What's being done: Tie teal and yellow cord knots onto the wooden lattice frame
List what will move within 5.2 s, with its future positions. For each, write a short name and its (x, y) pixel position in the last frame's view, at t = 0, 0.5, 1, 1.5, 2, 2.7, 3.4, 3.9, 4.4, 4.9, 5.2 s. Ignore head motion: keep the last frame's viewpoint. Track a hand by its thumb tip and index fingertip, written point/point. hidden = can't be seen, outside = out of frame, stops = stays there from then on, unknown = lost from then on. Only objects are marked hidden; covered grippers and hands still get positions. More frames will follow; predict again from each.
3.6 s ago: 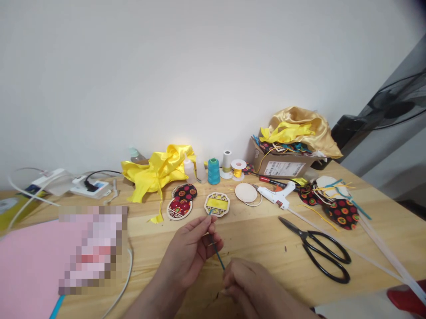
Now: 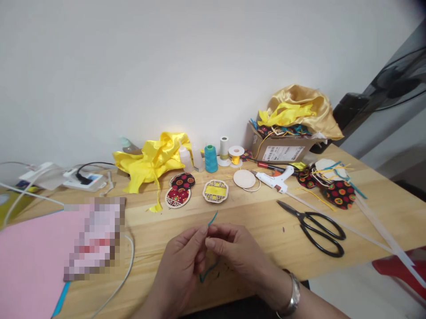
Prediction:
teal cord: (206, 266) (209, 235) (214, 231) (210, 241) (220, 233) (213, 281) (211, 270) (205, 265) (206, 268) stops
black scissors: (312, 224) (312, 224) (312, 224) (312, 224) (312, 224) (312, 224) (312, 224) (308, 222) (266, 251) (247, 254) (245, 252)
left hand: (211, 226)/(215, 237) (203, 221)/(214, 234) (200, 221)/(211, 243) (207, 228)/(210, 248) (216, 238)/(218, 244) (219, 236)/(222, 218) (217, 230)/(220, 239) (210, 224)/(212, 226) (210, 225)/(213, 228) (213, 230)/(217, 230) (213, 232)/(217, 234)
right hand: (207, 242)/(199, 242) (208, 238)/(203, 229) (208, 238)/(206, 231) (213, 232)/(213, 234) (223, 220)/(224, 225) (221, 227)/(224, 234) (254, 207)/(250, 213) (323, 234)/(314, 220) (259, 270)/(258, 249) (239, 274)/(252, 267) (235, 272)/(250, 265)

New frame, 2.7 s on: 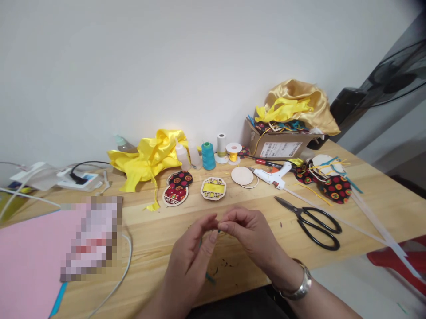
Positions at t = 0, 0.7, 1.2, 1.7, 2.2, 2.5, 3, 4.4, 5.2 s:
teal cord: (210, 276) (209, 266) (202, 262) (204, 264) (204, 265) (204, 265) (205, 266) (210, 240) (212, 275)
black scissors: (309, 219) (309, 219) (304, 217) (262, 246) (244, 249) (242, 247) (243, 246) (315, 226) (315, 226)
left hand: (216, 233)/(218, 215) (214, 227)/(217, 235) (207, 221)/(209, 222) (207, 222)/(210, 225) (210, 227)/(214, 226) (210, 229)/(215, 231) (211, 228)/(215, 233) (199, 222)/(213, 212) (218, 240)/(223, 235)
right hand: (218, 224)/(220, 230) (251, 203)/(247, 209) (319, 227)/(310, 214) (256, 264)/(255, 244) (236, 269)/(249, 262) (232, 267)/(248, 260) (232, 262)/(245, 259) (212, 238)/(208, 225) (218, 231)/(222, 241)

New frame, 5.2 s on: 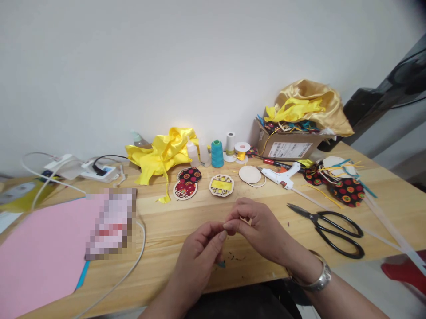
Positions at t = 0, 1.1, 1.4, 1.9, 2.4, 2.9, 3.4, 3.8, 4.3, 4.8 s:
teal cord: (222, 262) (214, 254) (210, 251) (215, 241) (212, 234) (213, 237) (208, 210) (208, 209) (218, 240) (218, 239)
left hand: (227, 231)/(232, 227) (211, 218)/(214, 222) (211, 216)/(214, 216) (213, 216)/(216, 215) (215, 215)/(221, 214) (214, 215)/(220, 217) (212, 216)/(216, 219) (212, 217)/(215, 222) (215, 217)/(217, 224) (219, 220)/(221, 230)
right hand: (227, 222)/(231, 232) (234, 210)/(234, 214) (233, 208)/(232, 213) (229, 212)/(224, 213) (223, 229)/(216, 229) (223, 232)/(214, 229) (221, 236)/(212, 232) (220, 237)/(211, 231) (225, 216)/(221, 215) (221, 216)/(220, 219)

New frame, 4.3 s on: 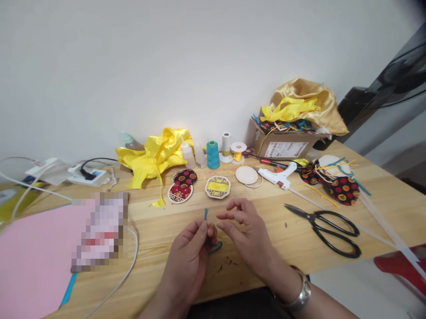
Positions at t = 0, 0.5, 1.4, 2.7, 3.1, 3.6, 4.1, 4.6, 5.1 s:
teal cord: (214, 247) (214, 246) (223, 221) (222, 224) (209, 222) (210, 264) (220, 268) (218, 253) (204, 256)
left hand: (211, 223)/(213, 230) (215, 225)/(217, 236) (223, 233)/(228, 229) (226, 233)/(234, 242) (216, 224)/(220, 228) (210, 217)/(213, 222) (224, 216)/(226, 223) (221, 204)/(223, 212) (207, 206)/(210, 214)
right hand: (221, 221)/(217, 219) (217, 221)/(216, 224) (226, 210)/(226, 218) (220, 283)/(213, 295) outside outside (227, 210)/(219, 208) (229, 161)/(229, 169) (206, 101)/(205, 107)

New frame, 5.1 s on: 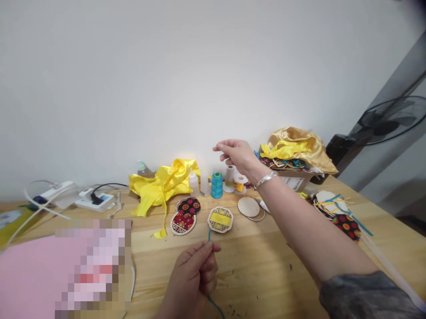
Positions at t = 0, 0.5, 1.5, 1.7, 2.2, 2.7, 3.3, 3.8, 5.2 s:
teal cord: (212, 300) (214, 309) (230, 313) (229, 311) (225, 306) (222, 305) (224, 307) stops
black scissors: (328, 269) (328, 269) (328, 269) (328, 269) (328, 267) (287, 304) (261, 295) (258, 291) (341, 275)
left hand: (215, 241)/(217, 250) (213, 253)/(215, 261) (226, 269)/(229, 281) (226, 271)/(227, 279) (219, 262)/(222, 268) (215, 261)/(220, 267) (217, 268)/(221, 275) (217, 270)/(222, 278) (199, 256)/(223, 252)
right hand: (218, 145)/(217, 148) (266, 205)/(252, 200) (224, 263)/(225, 272) (242, 248)/(243, 259) (343, 278)/(330, 263) outside/(278, 308) (243, 297)/(260, 318) (240, 296)/(257, 313) (253, 275)/(248, 274)

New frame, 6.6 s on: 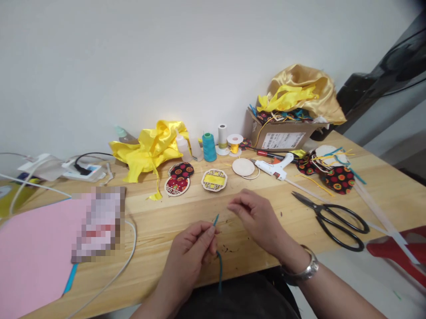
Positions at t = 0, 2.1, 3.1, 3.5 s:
teal cord: (218, 254) (186, 245) (208, 241) (209, 240)
left hand: (217, 227)/(221, 233) (179, 203)/(188, 199) (212, 209)/(216, 214) (212, 208)/(215, 215)
right hand: (231, 207)/(232, 213) (229, 206)/(232, 219) (225, 188)/(225, 195) (218, 208)/(215, 205)

